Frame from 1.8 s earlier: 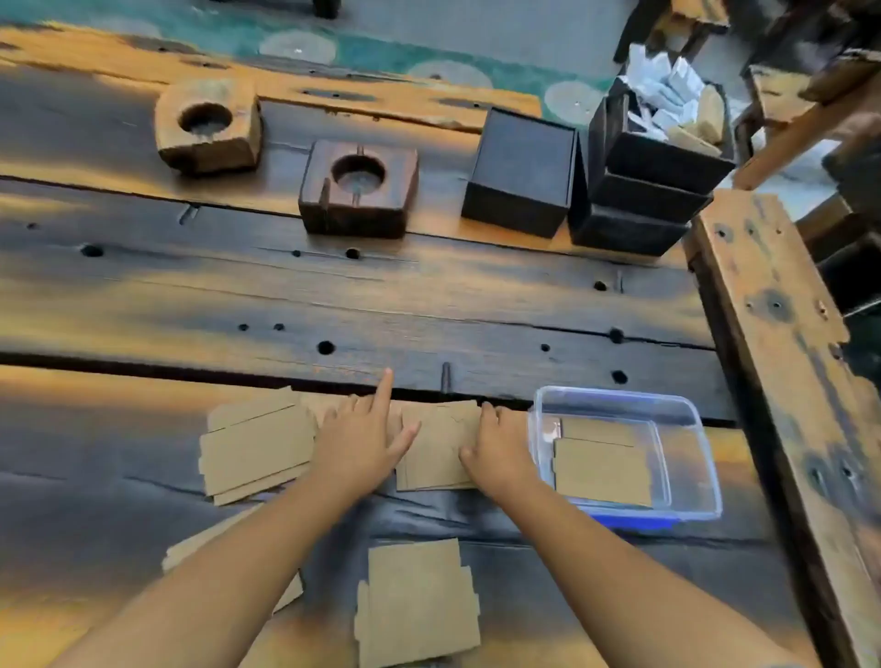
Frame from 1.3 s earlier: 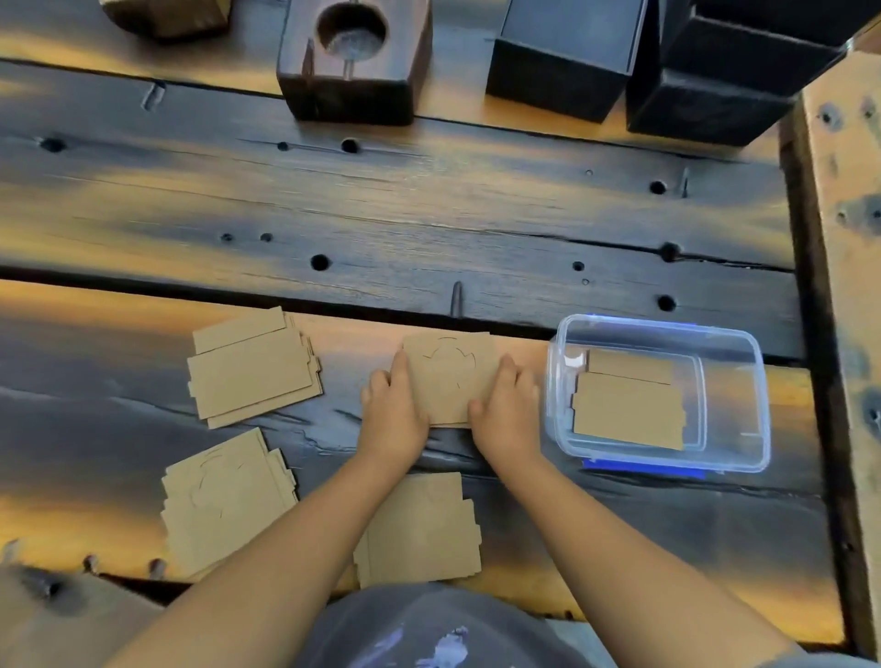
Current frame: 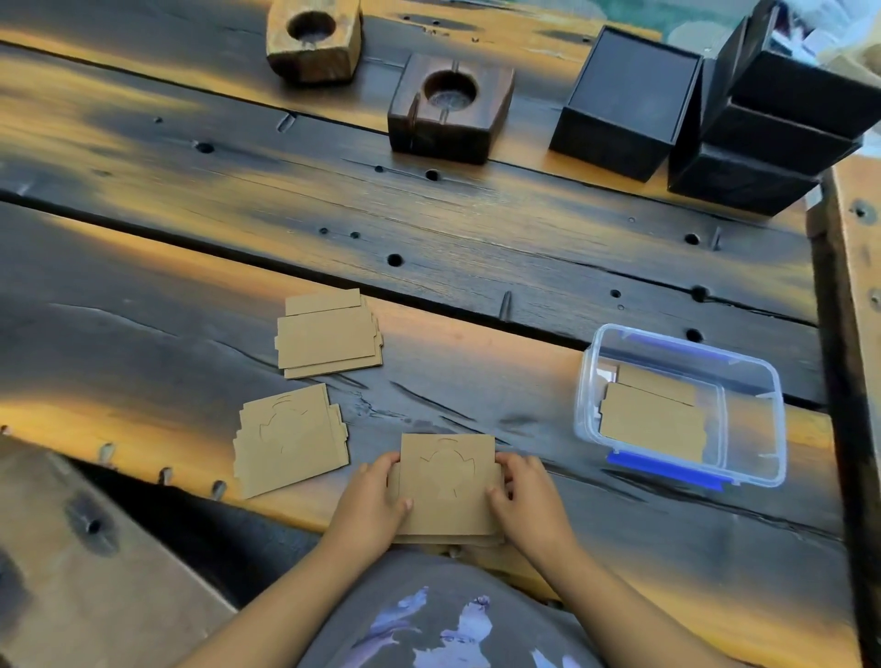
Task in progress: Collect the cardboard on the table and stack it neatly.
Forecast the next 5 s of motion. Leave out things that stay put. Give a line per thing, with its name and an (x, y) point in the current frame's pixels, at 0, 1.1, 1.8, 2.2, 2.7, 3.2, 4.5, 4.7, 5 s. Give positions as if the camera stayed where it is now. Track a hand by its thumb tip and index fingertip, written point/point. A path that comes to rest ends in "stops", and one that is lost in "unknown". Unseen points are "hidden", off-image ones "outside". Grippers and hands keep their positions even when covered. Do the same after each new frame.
brown cardboard stack: (447, 483) (454, 494) (346, 461) (276, 429) (283, 427) (282, 426) (305, 374) (310, 337) (325, 320)
left hand: (410, 496)/(403, 451) (423, 509)/(403, 491) (313, 479)/(304, 463) (241, 443)/(232, 436) (251, 440)/(242, 428) (252, 446)/(240, 412) (272, 380)/(262, 363) (281, 347)/(270, 326) (303, 331)/(286, 313)
right hand: (495, 488)/(488, 456) (497, 497)/(507, 488) (390, 455)/(403, 443) (319, 420)/(332, 413) (322, 414)/(338, 412) (316, 420)/(332, 385) (326, 379)/(349, 353) (331, 341)/(353, 316) (340, 322)/(367, 301)

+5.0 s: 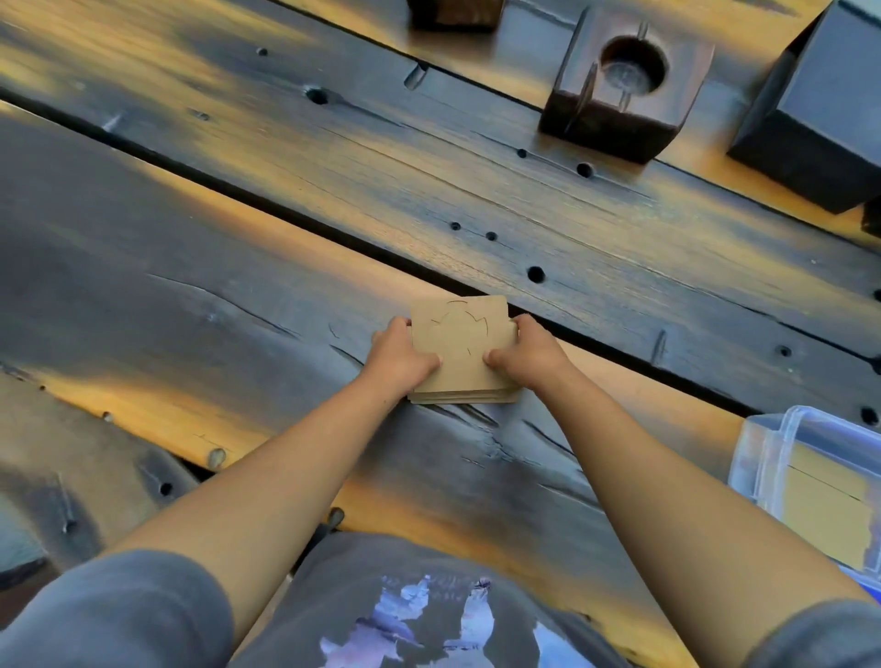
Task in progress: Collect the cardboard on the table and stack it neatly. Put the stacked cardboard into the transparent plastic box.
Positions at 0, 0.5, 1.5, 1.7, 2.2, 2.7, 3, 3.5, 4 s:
brown cardboard stack: (461, 344) (463, 345) (481, 444) (515, 467) (733, 613) (879, 656) outside outside outside
left hand: (440, 358)/(414, 326) (441, 354)/(412, 327) (449, 454)/(445, 415) (483, 473)/(480, 426) (697, 616)/(685, 549) (853, 658)/(830, 580) (868, 610)/(851, 545) outside (879, 519)/(848, 465)
right hand: (482, 352)/(505, 324) (482, 354)/(519, 329) (501, 452)/(534, 445) (538, 482)/(574, 455) (771, 638)/(789, 599) outside outside outside outside

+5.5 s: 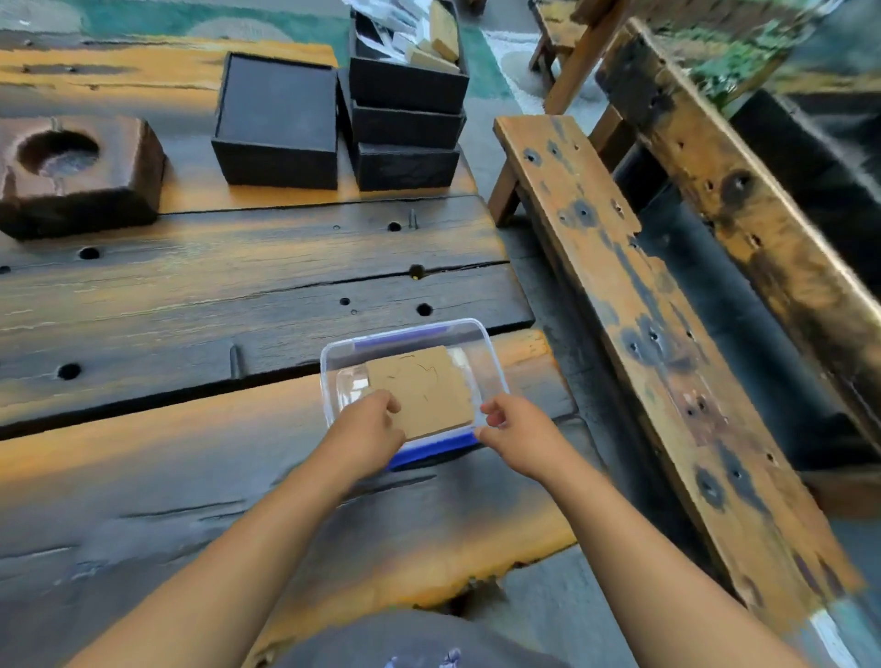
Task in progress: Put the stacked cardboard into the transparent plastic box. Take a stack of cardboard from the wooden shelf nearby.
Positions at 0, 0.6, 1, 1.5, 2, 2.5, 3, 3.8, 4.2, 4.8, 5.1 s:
left hand: (399, 427)/(399, 405) (519, 533)/(518, 515) outside outside unknown
right hand: (478, 429)/(483, 411) (605, 584)/(603, 564) outside outside unknown

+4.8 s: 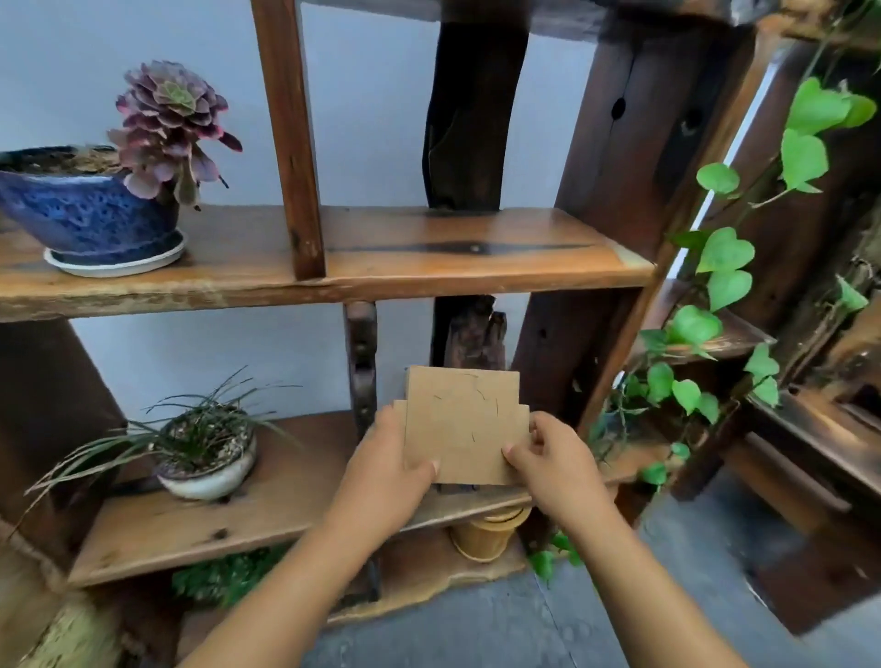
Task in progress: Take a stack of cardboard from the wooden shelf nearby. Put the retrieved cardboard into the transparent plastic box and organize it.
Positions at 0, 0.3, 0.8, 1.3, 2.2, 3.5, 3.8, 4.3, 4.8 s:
brown die-cut cardboard stack: (463, 426) (526, 543) outside hidden hidden hidden hidden hidden hidden
left hand: (439, 456)/(422, 409) (496, 578)/(487, 522) outside unknown
right hand: (506, 441)/(507, 431) (577, 574)/(576, 554) outside unknown

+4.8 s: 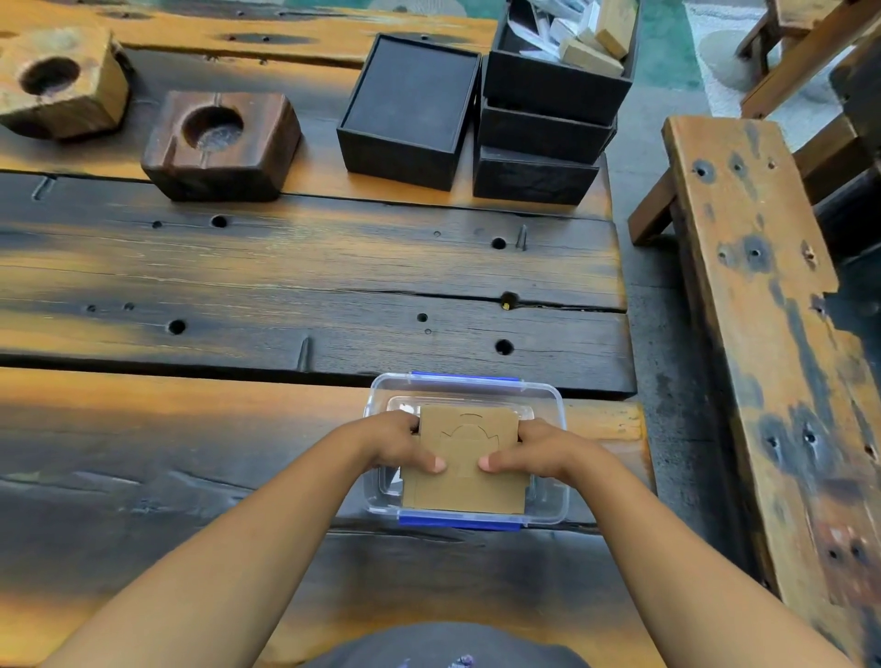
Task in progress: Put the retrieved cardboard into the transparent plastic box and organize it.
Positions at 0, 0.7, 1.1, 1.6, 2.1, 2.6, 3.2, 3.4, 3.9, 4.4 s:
left hand: (444, 472)/(434, 440) (453, 470)/(423, 446) (455, 472)/(430, 446) (443, 475)/(419, 444) (440, 475)/(414, 440) (437, 478)/(427, 450) (435, 475)/(417, 443) (435, 485)/(410, 451) (440, 478)/(415, 447) (443, 473)/(405, 431)
right hand: (477, 465)/(484, 439) (471, 465)/(503, 437) (473, 462)/(494, 440) (480, 473)/(496, 444) (483, 479)/(504, 442) (481, 468)/(503, 455) (479, 465)/(504, 439) (480, 476)/(499, 445) (480, 484)/(500, 446) (473, 474)/(506, 435)

